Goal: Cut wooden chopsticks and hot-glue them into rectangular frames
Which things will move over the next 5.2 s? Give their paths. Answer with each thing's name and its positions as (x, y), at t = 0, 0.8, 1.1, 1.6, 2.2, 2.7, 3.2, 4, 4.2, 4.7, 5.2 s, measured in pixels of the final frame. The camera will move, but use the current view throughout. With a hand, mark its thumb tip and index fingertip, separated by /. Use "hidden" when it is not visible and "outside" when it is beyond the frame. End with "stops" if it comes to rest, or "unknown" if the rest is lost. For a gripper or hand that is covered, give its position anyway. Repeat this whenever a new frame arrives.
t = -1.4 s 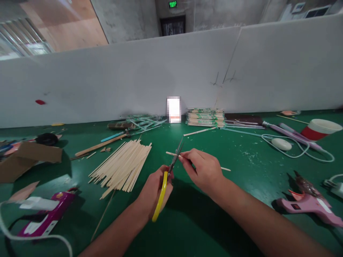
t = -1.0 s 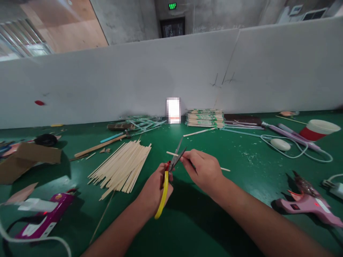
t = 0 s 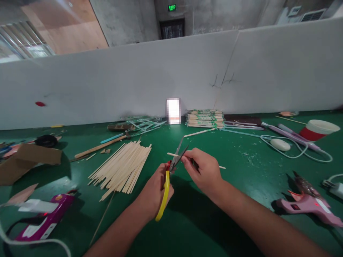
red and yellow handled scissors: (169, 171) (177, 182) (177, 186) stops
wooden chopstick: (196, 161) (209, 149) (204, 156) (196, 164) (202, 166) (208, 159) (206, 160) (197, 151) (195, 150) (189, 153) (185, 146)
left hand: (169, 187)/(174, 173) (174, 192)/(174, 175) (171, 180)/(172, 179) (170, 173)/(168, 177) (164, 164)/(159, 173) (153, 139)/(149, 136) (136, 162)/(137, 162) (184, 139)/(184, 135) (186, 143)/(186, 138) (189, 145)/(188, 142) (185, 138)/(183, 136)
right hand: (184, 158)/(181, 160) (193, 146)/(192, 146) (185, 158)/(186, 160) (177, 171)/(179, 171) (180, 165)/(181, 166) (188, 157)/(186, 159) (191, 153)/(190, 156) (201, 139)/(196, 137) (193, 145)/(189, 144) (187, 150)/(180, 153) (190, 145)/(181, 152)

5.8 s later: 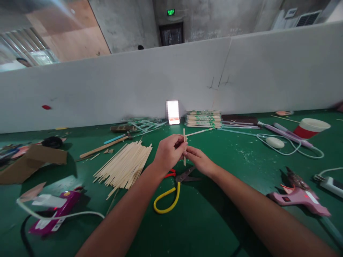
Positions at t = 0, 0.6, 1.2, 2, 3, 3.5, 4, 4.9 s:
red and yellow handled scissors: (176, 183) (176, 183) (176, 183) (176, 183) (176, 183) (176, 183) (176, 181) (167, 163)
wooden chopstick: (185, 150) (184, 150) (186, 147) (198, 156) (192, 152) (188, 151) (199, 143) (197, 150)
wooden chopstick: (184, 147) (183, 148) (184, 143) (197, 153) (190, 149) (185, 147) (197, 139) (194, 149)
left hand: (185, 143)/(186, 141) (186, 144)/(185, 145) (187, 142)/(186, 143) (199, 151)/(198, 152) (191, 146)/(189, 149) (190, 142)/(191, 149) (166, 192)/(170, 176) (166, 178)/(171, 171)
right hand: (183, 152)/(177, 154) (182, 152)/(177, 158) (186, 146)/(184, 157) (193, 162)/(199, 163) (190, 150)/(188, 158) (187, 152)/(184, 162) (197, 139)/(196, 150) (188, 149)/(191, 152)

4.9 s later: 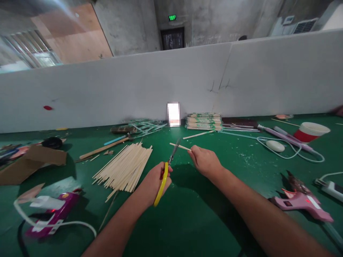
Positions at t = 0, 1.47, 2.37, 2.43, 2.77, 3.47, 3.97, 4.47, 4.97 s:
red and yellow handled scissors: (168, 166) (160, 163) (168, 169) stops
wooden chopstick: (197, 153) (213, 149) (216, 151) stops
wooden chopstick: (194, 151) (186, 149) (194, 159) (194, 159) (194, 158) (194, 161) stops
left hand: (167, 180)/(171, 173) (164, 171)/(164, 173) (168, 179)/(170, 178) (168, 178)/(169, 179) (168, 178)/(169, 180) (168, 180)/(168, 180) (167, 180)/(168, 179) stops
right hand: (189, 152)/(192, 155) (206, 142)/(208, 146) (182, 156)/(179, 157) (182, 156)/(179, 158) (182, 157)/(180, 154) (183, 157)/(181, 157) (183, 158)/(181, 159) (183, 158)/(181, 160) (183, 158)/(182, 156)

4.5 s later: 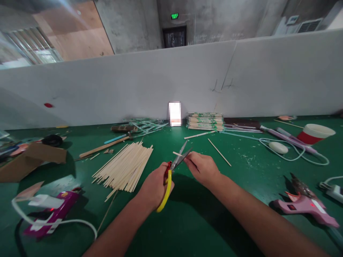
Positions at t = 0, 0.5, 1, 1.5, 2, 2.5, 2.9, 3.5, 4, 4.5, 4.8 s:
red and yellow handled scissors: (171, 170) (171, 170) (171, 170) (170, 170) (171, 170) (171, 170) (169, 170) (168, 166) (173, 181) stops
wooden chopstick: (196, 162) (196, 161) (196, 162) (195, 162) (195, 162) (195, 163) (194, 163) (207, 150) (204, 155) (196, 165) (195, 165)
left hand: (168, 180)/(171, 175) (168, 179)/(171, 177) (168, 180)/(170, 178) (168, 178)/(171, 174) (167, 179)/(171, 174) (167, 178)/(170, 176) (166, 177)/(168, 175) (169, 177)/(171, 166) (169, 172)/(171, 166) (173, 170)/(171, 175) (173, 168)/(168, 174)
right hand: (185, 159)/(182, 160) (185, 158)/(183, 156) (184, 157)/(183, 158) (184, 158)/(183, 158) (184, 159)/(183, 158) (183, 159)/(182, 159) (182, 159)/(183, 162) (198, 143)/(194, 145) (188, 155)/(189, 157) (181, 169)/(185, 170) (180, 168)/(184, 170)

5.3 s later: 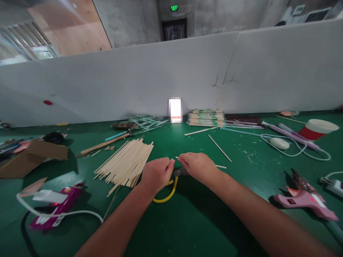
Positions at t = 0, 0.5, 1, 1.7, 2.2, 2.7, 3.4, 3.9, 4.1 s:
wooden chopstick: (220, 148) (220, 148) (222, 150) (224, 152) (220, 150) (220, 143) (215, 142) (219, 147) (219, 148)
wooden chopstick: (201, 162) (202, 159) (216, 151) (222, 152) (221, 153) (221, 141) (215, 143) (218, 149) (217, 149)
left hand: (172, 162)/(166, 171) (155, 136)/(155, 139) (164, 136)/(162, 137) (171, 154)/(171, 154) (170, 152)/(168, 155) (170, 154)/(169, 157) (159, 149)/(158, 152) (142, 157)/(141, 157) (141, 157)/(141, 157)
right hand: (180, 160)/(183, 163) (186, 154)/(186, 156) (204, 142)/(206, 146) (217, 148)/(216, 147) (212, 139)/(213, 140) (216, 133)/(213, 133) (206, 134)/(201, 137) (219, 145)/(217, 145) (213, 145)/(216, 145)

